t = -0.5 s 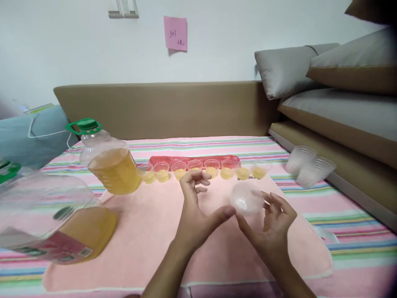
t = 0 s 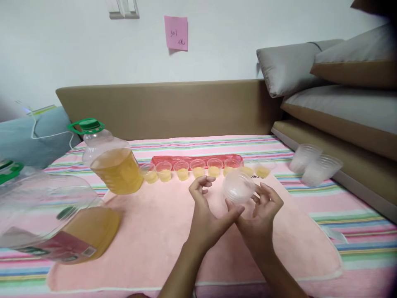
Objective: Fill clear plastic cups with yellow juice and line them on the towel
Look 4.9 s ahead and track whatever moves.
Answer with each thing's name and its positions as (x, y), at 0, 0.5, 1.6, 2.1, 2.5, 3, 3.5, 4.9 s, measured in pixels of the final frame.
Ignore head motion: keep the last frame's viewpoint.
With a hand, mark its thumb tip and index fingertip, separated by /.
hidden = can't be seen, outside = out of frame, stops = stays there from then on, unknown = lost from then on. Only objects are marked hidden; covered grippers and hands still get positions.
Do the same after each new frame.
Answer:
stack of clear plastic cups: (239, 190) (234, 190) (230, 196) (228, 196) (229, 197) (228, 196) (229, 200) (234, 200)
single clear plastic cup: hidden hidden hidden hidden hidden hidden (223, 195) (185, 177)
left hand: (240, 208)/(207, 179) (238, 210)/(205, 182) (236, 207)/(207, 181) (234, 207)/(205, 180) (238, 209)/(204, 180) (234, 206)/(203, 181) (230, 202)/(201, 180) (190, 187)/(158, 172)
right hand: (229, 203)/(262, 186) (226, 203)/(257, 187) (225, 208)/(252, 191) (225, 209)/(250, 192) (222, 209)/(250, 192) (224, 209)/(249, 192) (224, 208)/(248, 192) (227, 206)/(251, 189)

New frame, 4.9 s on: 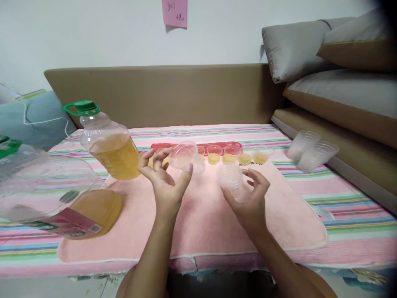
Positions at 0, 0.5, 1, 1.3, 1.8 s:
stack of clear plastic cups: (232, 181) (308, 171) (326, 171) (329, 174) (330, 177)
single clear plastic cup: (185, 158) (209, 190) (207, 188) (210, 193) (210, 195)
left hand: (191, 168)/(158, 154) (219, 195)/(201, 169) (215, 192)/(197, 166) (217, 200)/(204, 171) (217, 205)/(203, 170)
right hand: (226, 187)/(249, 171) (290, 177)/(336, 170) (304, 174)/(354, 172) (310, 181)/(358, 177) (309, 177)/(360, 180)

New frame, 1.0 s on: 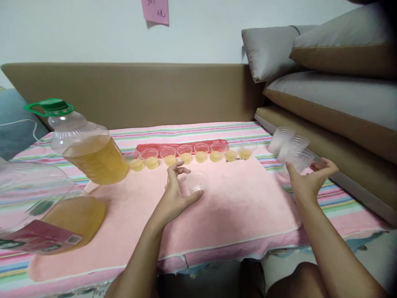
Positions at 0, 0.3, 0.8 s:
left hand: (201, 190)/(183, 166) (204, 197)/(191, 170) (204, 202)/(190, 170)
right hand: (283, 167)/(321, 162) (287, 173)/(324, 166) (286, 169)/(326, 168)

